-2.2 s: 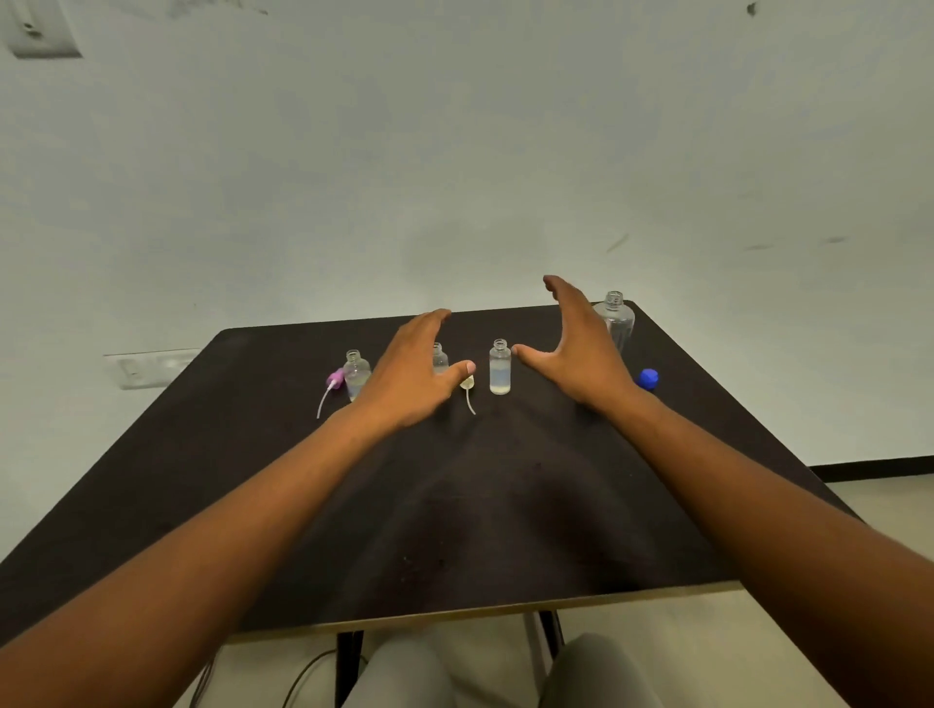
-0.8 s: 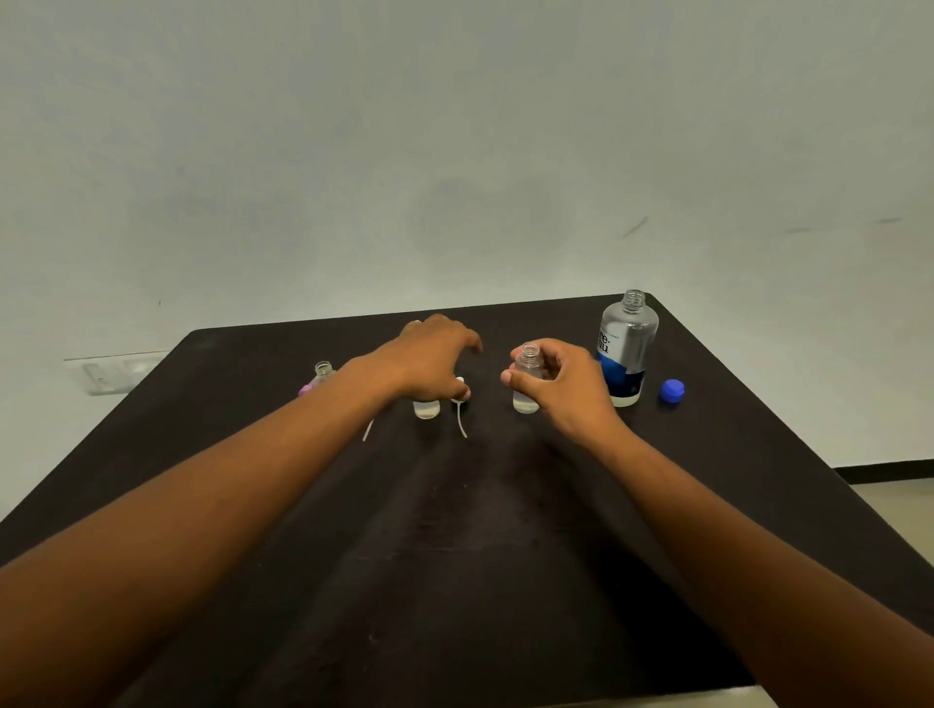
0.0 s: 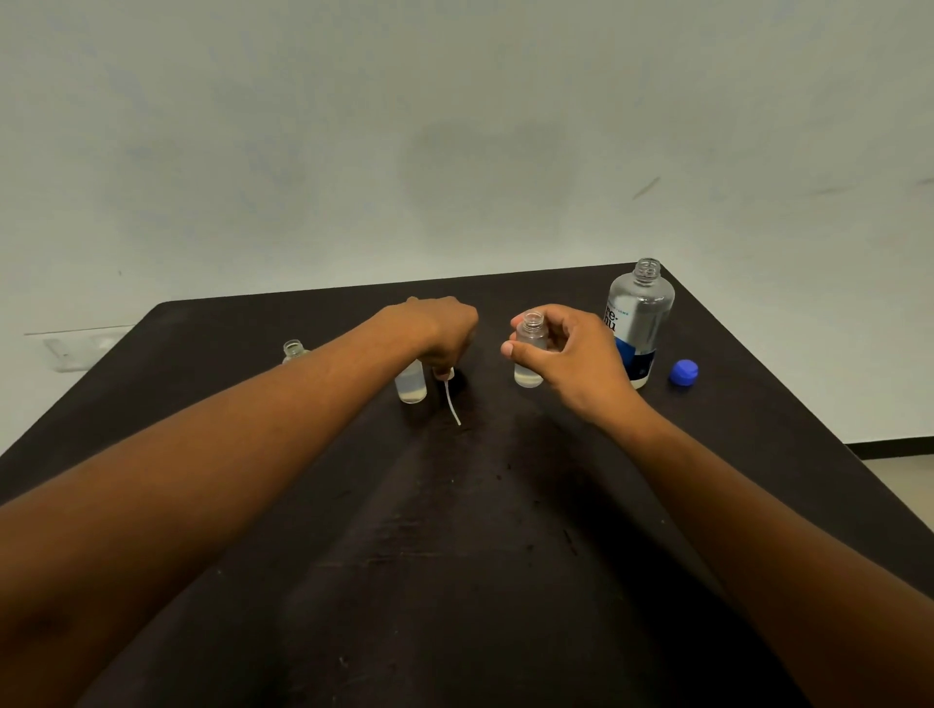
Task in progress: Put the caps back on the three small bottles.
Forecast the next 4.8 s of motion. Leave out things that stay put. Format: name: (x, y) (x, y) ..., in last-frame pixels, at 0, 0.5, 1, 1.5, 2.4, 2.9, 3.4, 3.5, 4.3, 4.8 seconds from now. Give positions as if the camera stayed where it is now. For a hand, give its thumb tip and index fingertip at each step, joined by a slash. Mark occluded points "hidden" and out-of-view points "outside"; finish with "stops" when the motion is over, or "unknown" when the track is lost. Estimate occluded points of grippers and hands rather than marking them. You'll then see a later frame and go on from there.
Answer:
small clear bottle: (530, 353) (532, 379) (468, 499) (434, 544) (401, 513) (399, 508) (397, 505) (402, 503) (405, 477) (410, 482)
white spray cap with tube: (444, 371) (456, 339) (387, 377) (341, 329) (385, 402) (391, 420) (398, 392) (404, 393) (411, 364) (417, 355)
left hand: (444, 372)/(452, 356) (456, 354)/(470, 327) (379, 406)/(402, 366) (320, 352)/(351, 312) (359, 434)/(406, 399) (375, 412)/(413, 403) (416, 392)/(410, 325) (403, 394)/(415, 323) (434, 361)/(414, 316) (430, 380)/(417, 301)
right hand: (506, 347)/(516, 321) (504, 367)/(515, 334) (431, 470)/(445, 430) (393, 522)/(412, 464) (359, 477)/(375, 443) (350, 479)/(369, 426) (356, 459)/(372, 420) (358, 457)/(374, 411) (363, 426)/(381, 384) (366, 433)/(384, 371)

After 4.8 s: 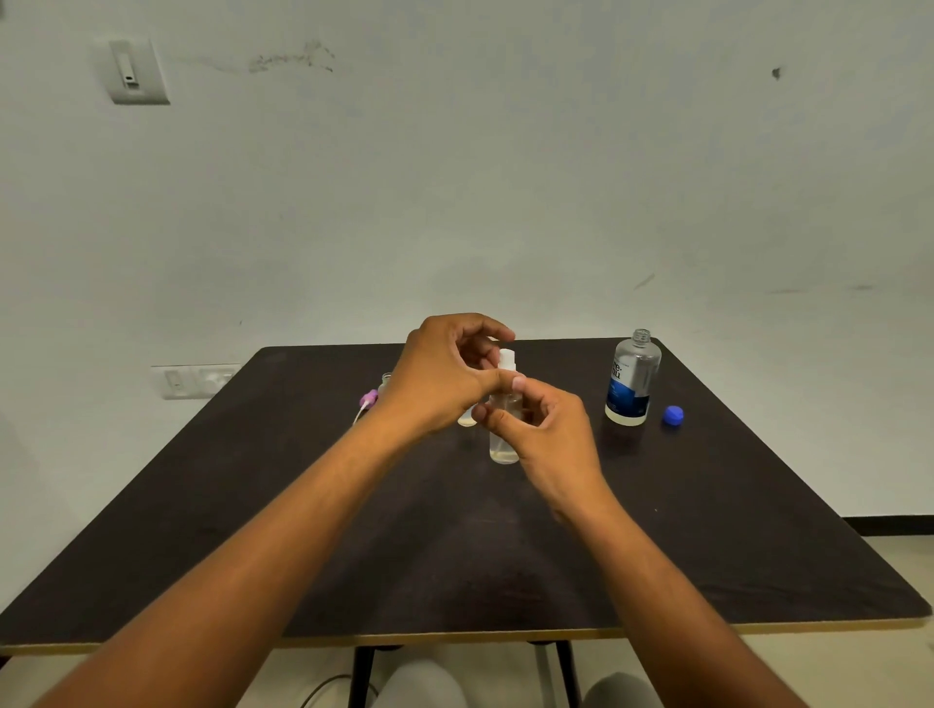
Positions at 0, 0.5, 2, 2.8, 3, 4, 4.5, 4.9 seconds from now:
small clear bottle: (505, 429) (507, 430) (517, 381) (517, 333) stops
white spray cap with tube: (506, 366) (508, 365) (518, 343) (520, 309) stops
left hand: (516, 377)/(510, 337) (516, 377)/(514, 326) (471, 352)/(452, 306) (461, 329)/(450, 298) (461, 327)/(451, 299) (449, 351)/(436, 314) (431, 372)/(421, 327) (435, 367)/(431, 331)
right hand: (477, 407)/(484, 377) (481, 408)/(484, 380) (492, 367)/(506, 352) (499, 326)/(516, 320) (497, 326)/(515, 320) (493, 346)/(510, 320) (441, 394)/(481, 350) (433, 400)/(457, 380)

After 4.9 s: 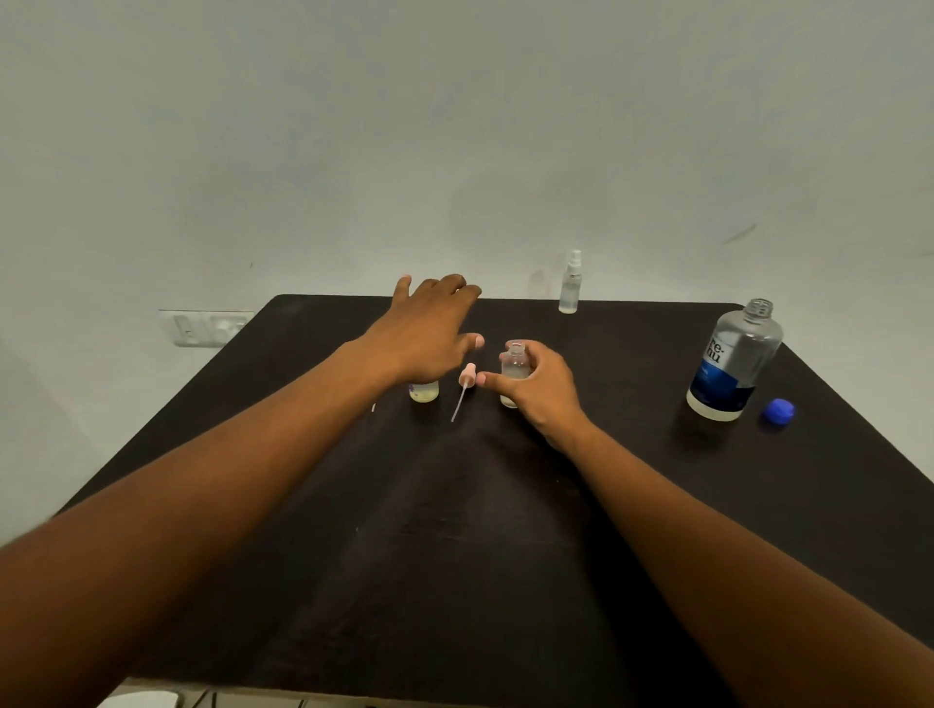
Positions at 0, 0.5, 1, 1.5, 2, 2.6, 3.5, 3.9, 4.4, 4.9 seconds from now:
small clear bottle: (514, 374) (547, 357) (581, 366) (590, 407) (562, 478) (555, 459) (562, 429) stops
pink spray cap with tube: (467, 375) (467, 375) (471, 380) (500, 381) (518, 306) (541, 312) (563, 374) stops
left hand: (480, 336)/(475, 288) (493, 354)/(491, 329) (478, 365)/(485, 357) (508, 390)/(506, 367) (547, 321)/(519, 278) (568, 328)/(542, 279) (571, 388)/(563, 353) (594, 369)/(574, 332) (594, 370)/(579, 314) (593, 372)/(582, 304)
right hand: (474, 376)/(504, 351) (520, 339)/(531, 342) (549, 346)/(560, 353) (554, 386)/(562, 383) (530, 473)/(530, 446) (526, 453)/(523, 425) (527, 432)/(524, 401) (527, 426)/(524, 400) (528, 419)/(525, 390) (528, 420)/(523, 382)

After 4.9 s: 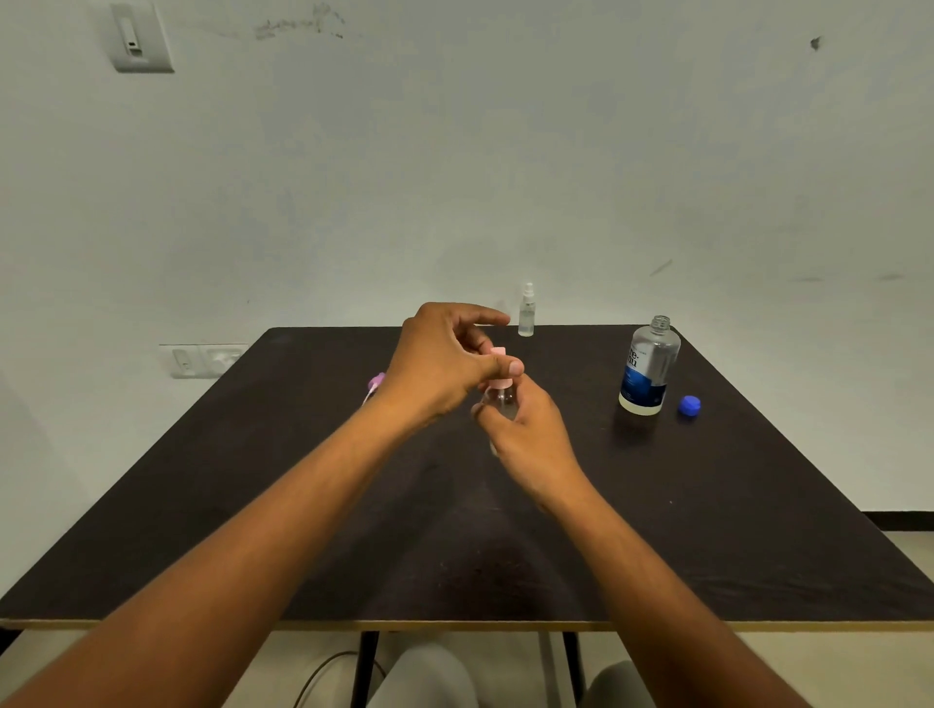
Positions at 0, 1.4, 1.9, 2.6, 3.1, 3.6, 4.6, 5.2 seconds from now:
small clear bottle: (502, 409) (502, 379) (482, 338) (474, 321) stops
pink spray cap with tube: (499, 368) (501, 337) (482, 307) (476, 296) stops
small round clear bottle: (399, 381) (399, 381) (399, 381) (399, 381) (399, 381) (399, 381) (398, 380) (419, 375)
left hand: (518, 362)/(510, 317) (452, 337)/(439, 299) (436, 322)/(427, 291) (421, 328)/(415, 308) (402, 338)/(393, 317) (359, 367)/(350, 341) (356, 367)/(352, 345) (385, 378)/(384, 370)
right hand: (478, 403)/(474, 376) (477, 369)/(494, 343) (467, 333)/(477, 317) (462, 317)/(475, 305) (464, 330)/(487, 313) (427, 383)/(456, 343) (370, 378)/(385, 369) (396, 371)/(408, 363)

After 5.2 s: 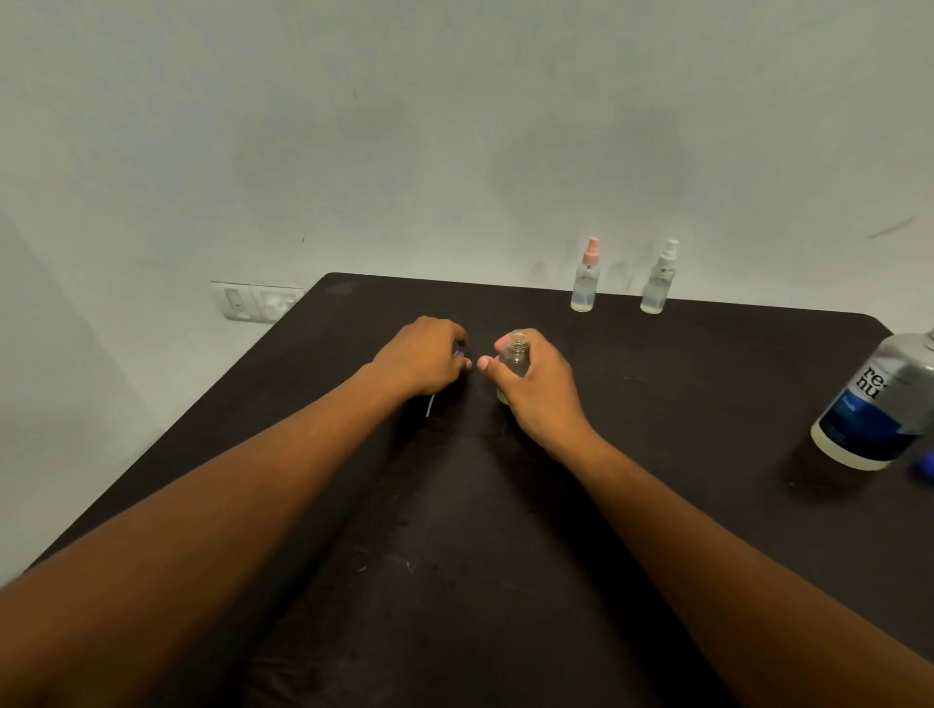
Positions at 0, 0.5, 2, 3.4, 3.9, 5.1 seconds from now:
small round clear bottle: (514, 366) (534, 392) (701, 385) (694, 377) (699, 388) (723, 370)
purple spray cap with tube: (458, 355) (470, 345) (856, 286) (830, 300) (821, 311) (828, 289)
left hand: (464, 360)/(462, 346) (477, 356)/(479, 333) (854, 332)/(872, 222) (821, 298)/(870, 143) (814, 288)/(904, 133) (873, 291)/(863, 177)
right hand: (483, 359)/(499, 347) (501, 383)/(516, 367) (629, 388)/(665, 336) (644, 356)/(666, 320) (648, 360)/(681, 330) (664, 361)/(722, 301)

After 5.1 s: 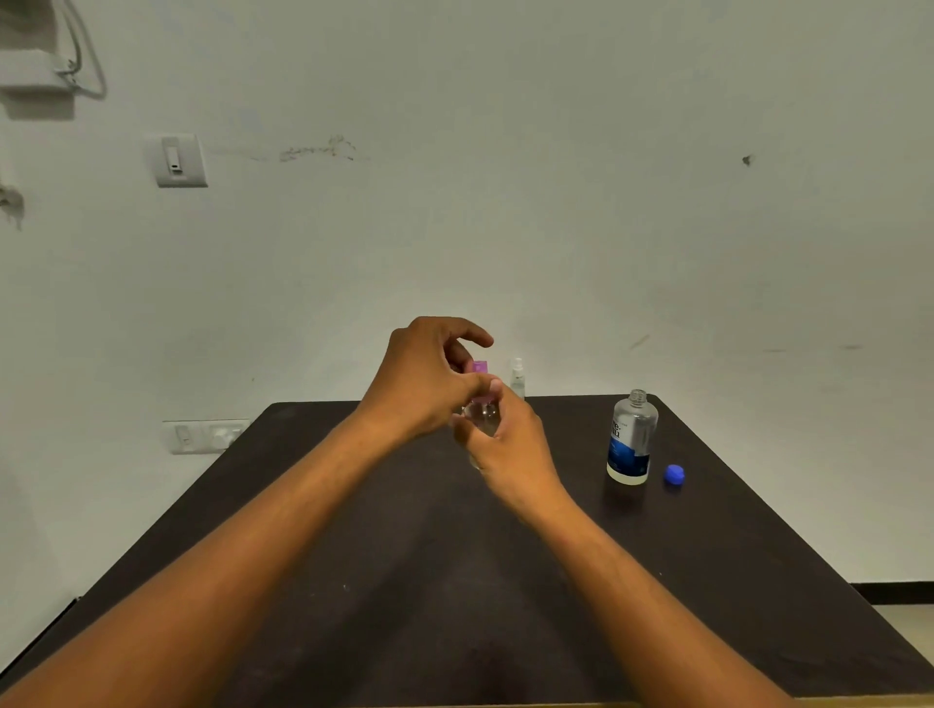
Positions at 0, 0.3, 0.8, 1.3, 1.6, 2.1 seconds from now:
small round clear bottle: (483, 416) (483, 420) (477, 440) (485, 449) (464, 440) (432, 415)
purple spray cap with tube: (479, 377) (479, 376) (474, 386) (486, 405) (464, 405) (431, 389)
left hand: (497, 376)/(490, 341) (499, 387)/(490, 346) (488, 397)/(492, 348) (427, 408)/(416, 368) (419, 427)/(401, 379) (401, 416)/(383, 377)
right hand: (448, 412)/(462, 385) (446, 415)/(458, 395) (455, 430)/(456, 404) (461, 442)/(474, 419) (440, 439)/(458, 414) (413, 414)/(427, 397)

